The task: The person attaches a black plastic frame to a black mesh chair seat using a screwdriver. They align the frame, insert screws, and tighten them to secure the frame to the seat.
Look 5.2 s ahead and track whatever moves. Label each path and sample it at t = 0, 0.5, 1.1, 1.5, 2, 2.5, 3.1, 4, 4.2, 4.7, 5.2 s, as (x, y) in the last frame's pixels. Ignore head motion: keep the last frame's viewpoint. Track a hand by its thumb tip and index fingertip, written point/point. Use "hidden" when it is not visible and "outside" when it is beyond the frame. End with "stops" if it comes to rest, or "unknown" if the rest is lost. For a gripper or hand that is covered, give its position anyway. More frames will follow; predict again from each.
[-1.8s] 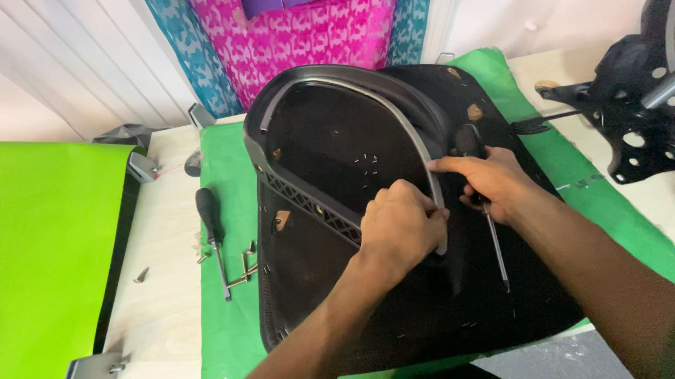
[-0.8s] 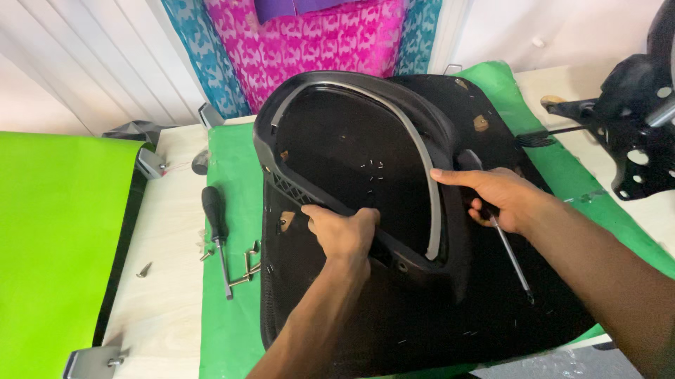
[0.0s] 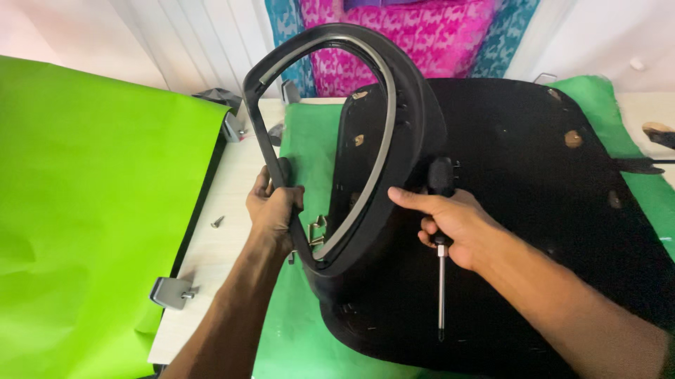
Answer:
black plastic armrest frame: (399, 158) (318, 189) (316, 193) (302, 198) (302, 198) (302, 198) (302, 198) (302, 198) (302, 198) (302, 198) hidden
black-handled Phillips screwdriver: (442, 244) (371, 259) (414, 239) (460, 229) (538, 219) (581, 216) (595, 219) outside outside outside outside
left hand: (300, 198)/(290, 166) (234, 214)/(238, 185) (232, 184)/(204, 158) (391, 156)/(386, 143) (570, 172)/(566, 181) (638, 167)/(610, 172) (649, 185)/(622, 177) outside outside outside outside
right hand: (394, 196)/(414, 206) (324, 217)/(338, 228) (371, 204)/(376, 203) (447, 184)/(447, 184) (553, 157)/(534, 183) (608, 151)/(584, 177) (646, 152)/(618, 170) outside outside outside outside

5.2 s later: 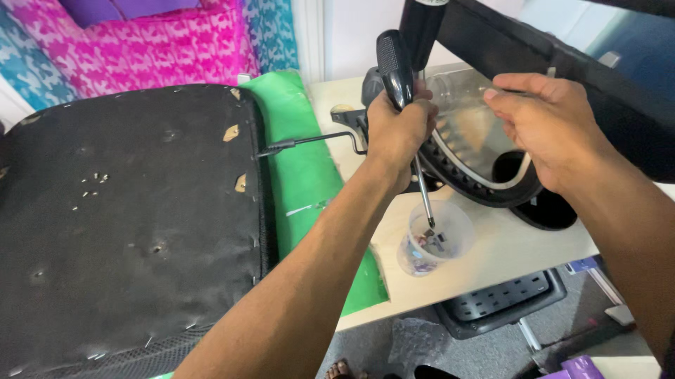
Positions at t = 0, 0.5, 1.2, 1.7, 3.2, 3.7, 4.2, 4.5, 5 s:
black-handled Phillips screwdriver: (409, 132) (473, 120) (545, 130) (546, 135) (580, 148) (586, 173) (654, 220) outside outside
black mesh chair seat with attached armrest: (564, 74) (564, 74) (617, 94) (616, 109) outside outside outside outside outside
left hand: (430, 103)/(426, 88) (518, 103)/(491, 92) (607, 108)/(574, 106) (620, 109)/(579, 108) (635, 152)/(609, 130) (653, 180)/(615, 146) outside outside outside
right hand: (489, 96)/(493, 83) (586, 95)/(585, 91) outside outside outside unknown

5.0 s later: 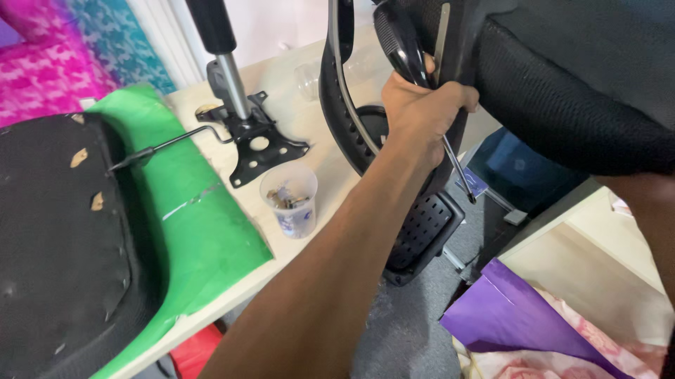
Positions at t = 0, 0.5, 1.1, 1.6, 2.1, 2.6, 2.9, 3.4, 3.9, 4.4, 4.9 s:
black-handled Phillips screwdriver: (428, 103) (473, 80) (473, 92) (462, 114) (453, 157) (449, 186) (450, 192) (482, 237) outside outside hidden
black mesh chair seat with attached armrest: (554, 68) (597, 59) (616, 61) (612, 80) (637, 142) (666, 187) (674, 195) outside outside hidden hidden
left hand: (474, 101)/(440, 81) (516, 80)/(483, 58) (521, 93)/(495, 71) (512, 116)/(478, 93) (513, 166)/(475, 139) (512, 198)/(467, 162) (517, 206)/(471, 169) (562, 254)/(514, 215) outside outside unknown

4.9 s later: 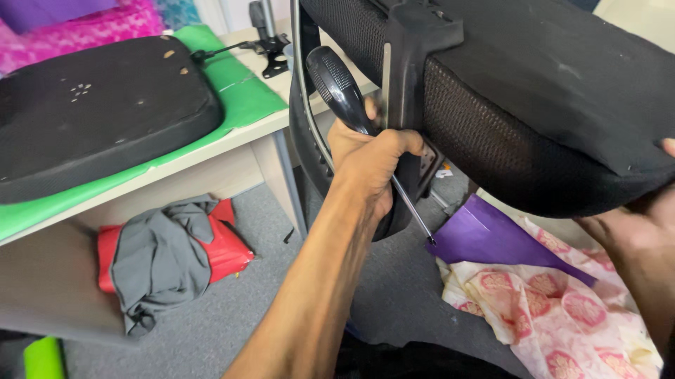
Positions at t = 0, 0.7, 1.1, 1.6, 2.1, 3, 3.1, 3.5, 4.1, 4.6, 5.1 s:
black-handled Phillips screwdriver: (374, 143) (108, 140) (5, 101) (3, 57) (30, 55) (12, 37) (5, 37) outside outside outside (58, 20)
black mesh chair seat with attached armrest: (506, 95) (208, 63) (92, 18) outside (119, 16) (97, 5) (99, 9) (91, 20) (24, 11) outside (98, 34)
left hand: (421, 146)/(383, 124) (162, 132)/(100, 109) (63, 92)/outside (45, 51)/outside (68, 54)/(28, 38) (44, 42)/(10, 24) (37, 43)/(4, 25) (22, 47)/outside (12, 43)/outside outside outside/(28, 33)

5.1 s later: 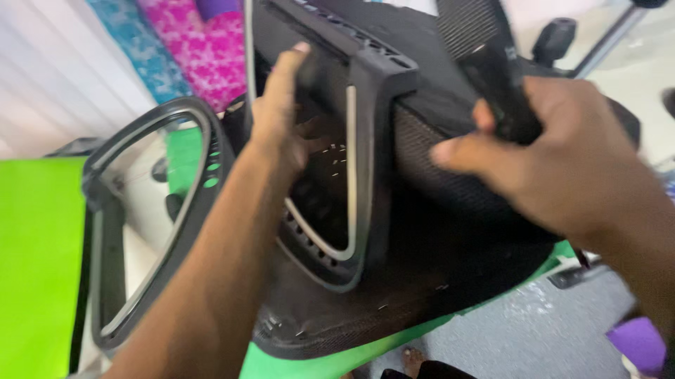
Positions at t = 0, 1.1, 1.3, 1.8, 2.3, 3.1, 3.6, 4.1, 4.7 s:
black-handled Phillips screwdriver: (522, 137) (501, 155) (554, 131) (595, 86) (440, 117) (390, 134) (460, 100) (501, 87) hidden
black mesh chair seat with attached armrest: (432, 105) (438, 76) (388, 65) (364, 74) (345, 78) (371, 70) (379, 67) (362, 70) (368, 75)
left hand: (302, 51)/(289, 85) (319, 37)/(330, 46) (318, 49)/(324, 61) (326, 86)/(316, 94) (316, 109)/(329, 117) (198, 56)/(218, 87) (240, 76)/(252, 91) (248, 95)/(273, 98) (221, 70)/(259, 90)
right hand: (450, 162)/(490, 162) (463, 210)/(482, 187) (499, 192)/(543, 110) (550, 140)/(572, 114) (389, 101)/(413, 140) (343, 107)/(350, 142) (415, 63)/(428, 105) (449, 54)/(472, 78) (454, 56)/(450, 97)

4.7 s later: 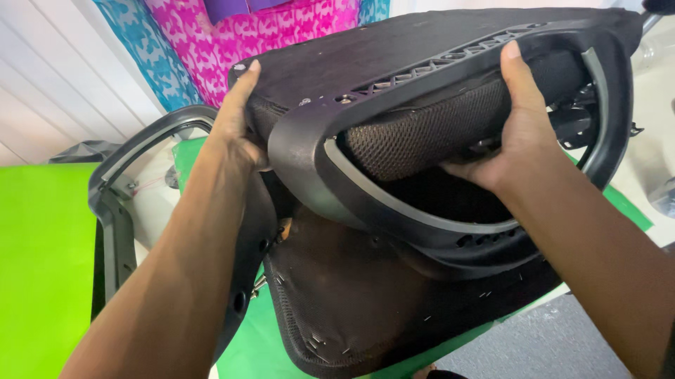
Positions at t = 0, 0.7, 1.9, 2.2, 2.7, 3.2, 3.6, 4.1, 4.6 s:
black-handled Phillips screwdriver: hidden hidden (551, 45) (560, 47) (577, 35) (555, 46) (579, 38) (606, 41) (660, 16)
black mesh chair seat with attached armrest: (411, 74) (369, 77) (344, 100) (349, 97) (358, 100) (356, 138) (365, 136) (357, 148) (357, 148)
left hand: (258, 65)/(291, 87) (283, 106)/(300, 107) (236, 163)/(205, 170) (230, 127)/(203, 138) (218, 126)/(182, 151) (187, 187)/(167, 217) (244, 152)/(193, 135) (479, 100)/(479, 94) (529, 116)/(538, 57)
right hand: (511, 57)/(492, 99) (531, 28)/(495, 36) (515, 36)/(496, 51) (509, 50)/(487, 61) (530, 57)/(502, 64) (538, 73)/(524, 101) (553, 38)/(543, 70) outside/(577, 36) outside

